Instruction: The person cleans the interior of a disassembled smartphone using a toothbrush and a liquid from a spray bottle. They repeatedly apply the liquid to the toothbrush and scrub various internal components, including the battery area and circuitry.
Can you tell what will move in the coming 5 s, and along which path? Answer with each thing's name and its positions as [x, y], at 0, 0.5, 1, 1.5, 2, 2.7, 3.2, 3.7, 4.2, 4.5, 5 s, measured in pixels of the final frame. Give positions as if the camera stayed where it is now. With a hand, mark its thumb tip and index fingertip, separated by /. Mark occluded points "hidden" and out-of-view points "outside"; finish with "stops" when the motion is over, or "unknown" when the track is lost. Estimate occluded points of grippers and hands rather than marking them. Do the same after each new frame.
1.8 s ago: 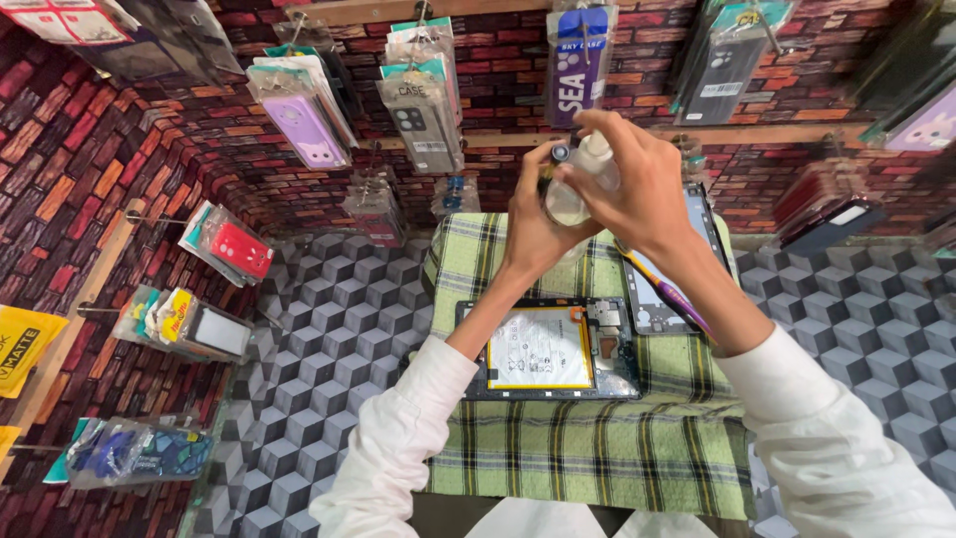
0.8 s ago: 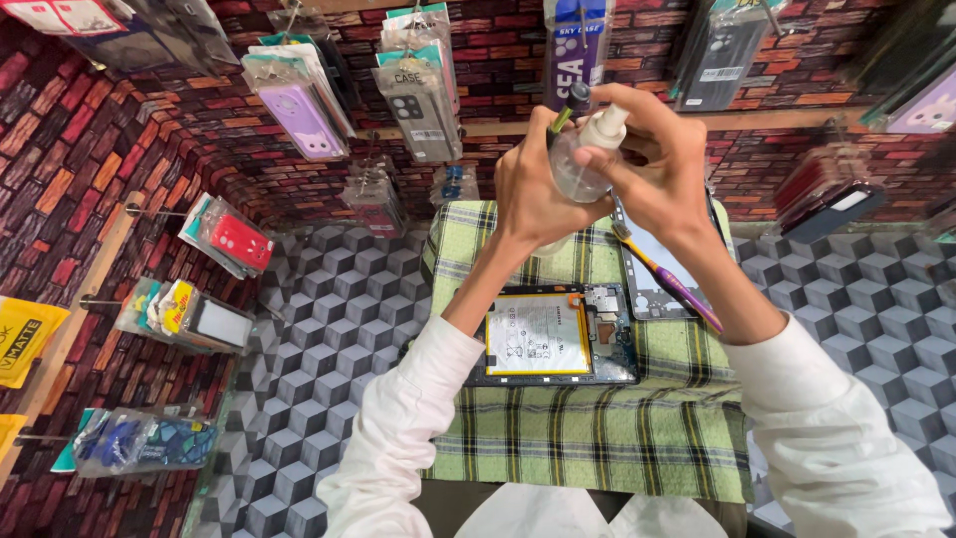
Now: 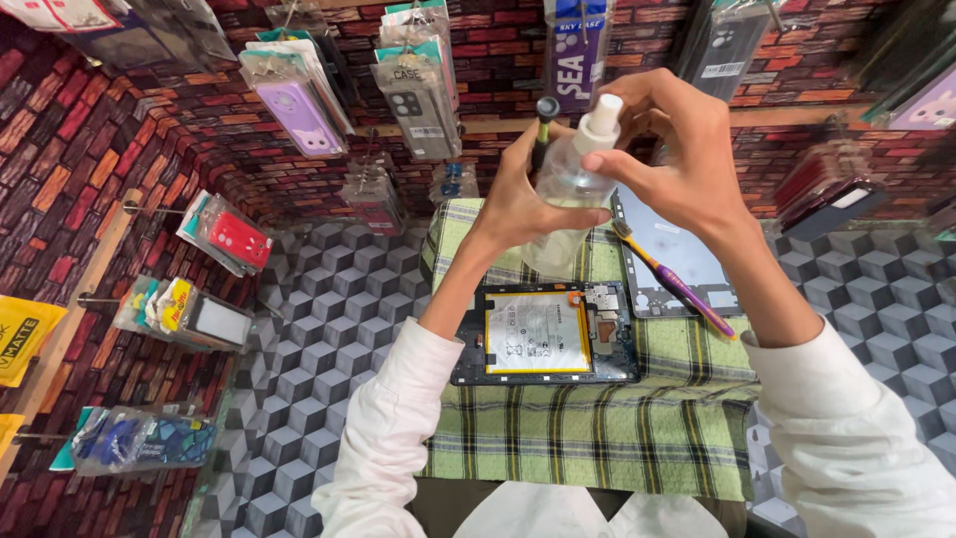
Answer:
black and yellow screwdriver: [542, 133] [539, 143] [534, 143] [536, 147] [537, 146] [550, 157] [540, 154] [539, 156] [537, 156] [540, 158] [542, 163]
right hand: [580, 157]/[602, 98] [596, 153]/[572, 93] [583, 157]/[586, 108] [570, 165]/[589, 99] [574, 168]/[593, 108] [569, 165]/[606, 107] [586, 155]/[582, 104] [589, 155]/[605, 83] [581, 163]/[600, 103] [580, 163]/[595, 111] [591, 149]/[602, 122]

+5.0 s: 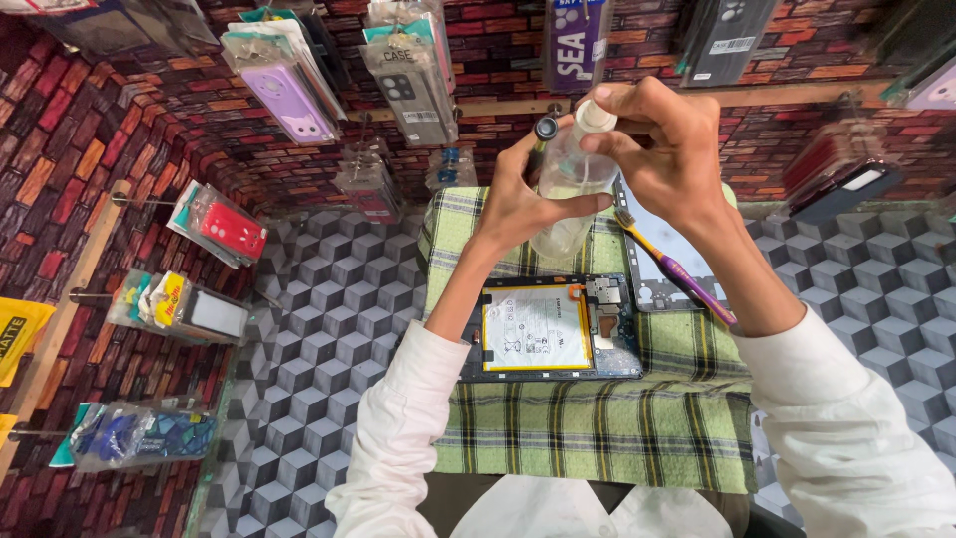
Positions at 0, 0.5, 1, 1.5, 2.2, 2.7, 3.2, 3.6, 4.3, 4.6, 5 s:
white spray pump with tube: [595, 118] [596, 116] [606, 102] [595, 113] [593, 110] [595, 120] [604, 129] [608, 133] stops
black and yellow screwdriver: [539, 146] [539, 145] [540, 144] [544, 155] [546, 154] [546, 157] [546, 195] stops
left hand: [607, 204]/[586, 121] [606, 204]/[586, 121] [605, 206]/[586, 126] [611, 209]/[591, 120] [612, 209]/[591, 121] [613, 211]/[590, 117] [612, 217]/[585, 117] [613, 221]/[590, 118] stops
right hand: [591, 131]/[602, 102] [593, 127]/[605, 102] [599, 117]/[620, 80] [582, 135]/[608, 99] [579, 137]/[595, 83] [582, 146]/[590, 90] [586, 160]/[611, 102] [590, 161]/[615, 106] [592, 159]/[625, 112] stops

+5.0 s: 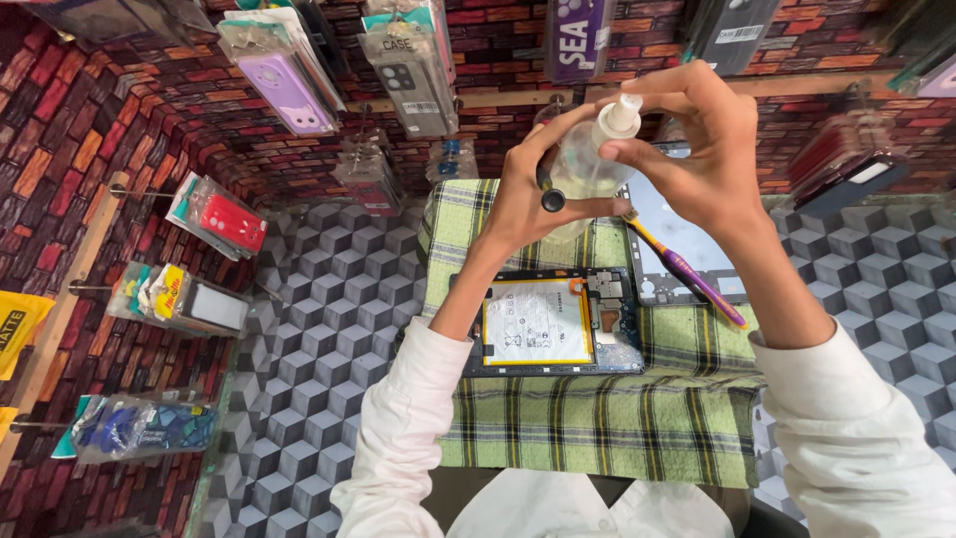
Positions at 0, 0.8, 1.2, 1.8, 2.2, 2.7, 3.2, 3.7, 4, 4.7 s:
white spray pump with tube: [618, 121] [615, 126] [615, 125] [611, 120] [633, 101] [869, 14] [898, 49] [806, 207] [781, 199] [745, 204]
right hand: [601, 148]/[632, 100] [596, 149]/[629, 109] [596, 149]/[628, 106] [594, 144]/[620, 94] [614, 121]/[662, 85] [876, 34]/[880, 34] outside [795, 226]/[866, 195] [768, 221]/[836, 198] [735, 220]/[790, 195]

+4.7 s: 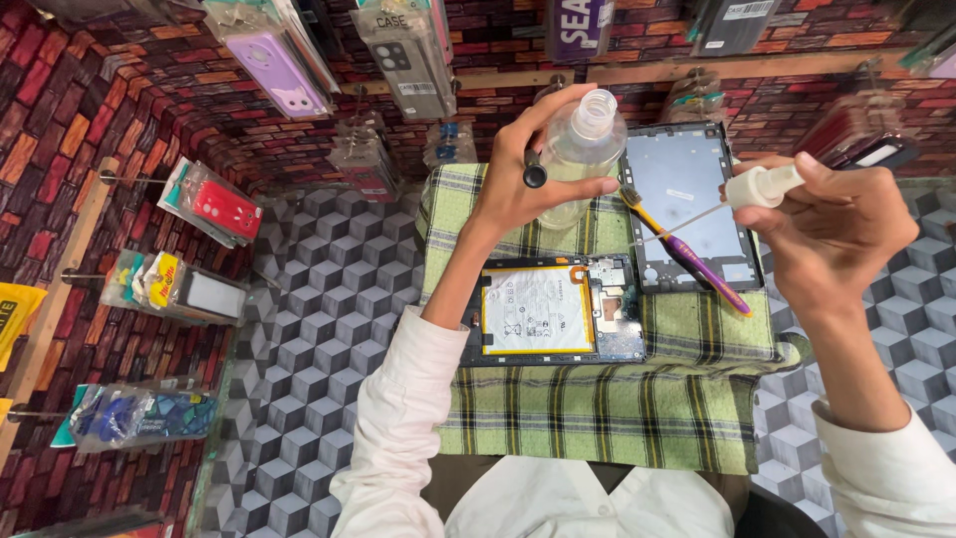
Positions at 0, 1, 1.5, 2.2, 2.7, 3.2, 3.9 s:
white spray pump with tube: [753, 188] [761, 192] [759, 193] [754, 189] [758, 191] [776, 186] [883, 20]
right hand: [742, 204]/[800, 178] [749, 209]/[808, 182] [750, 211]/[806, 187] [741, 208]/[802, 182] [743, 207]/[802, 178] [763, 203]/[827, 175] [844, 51]/outside

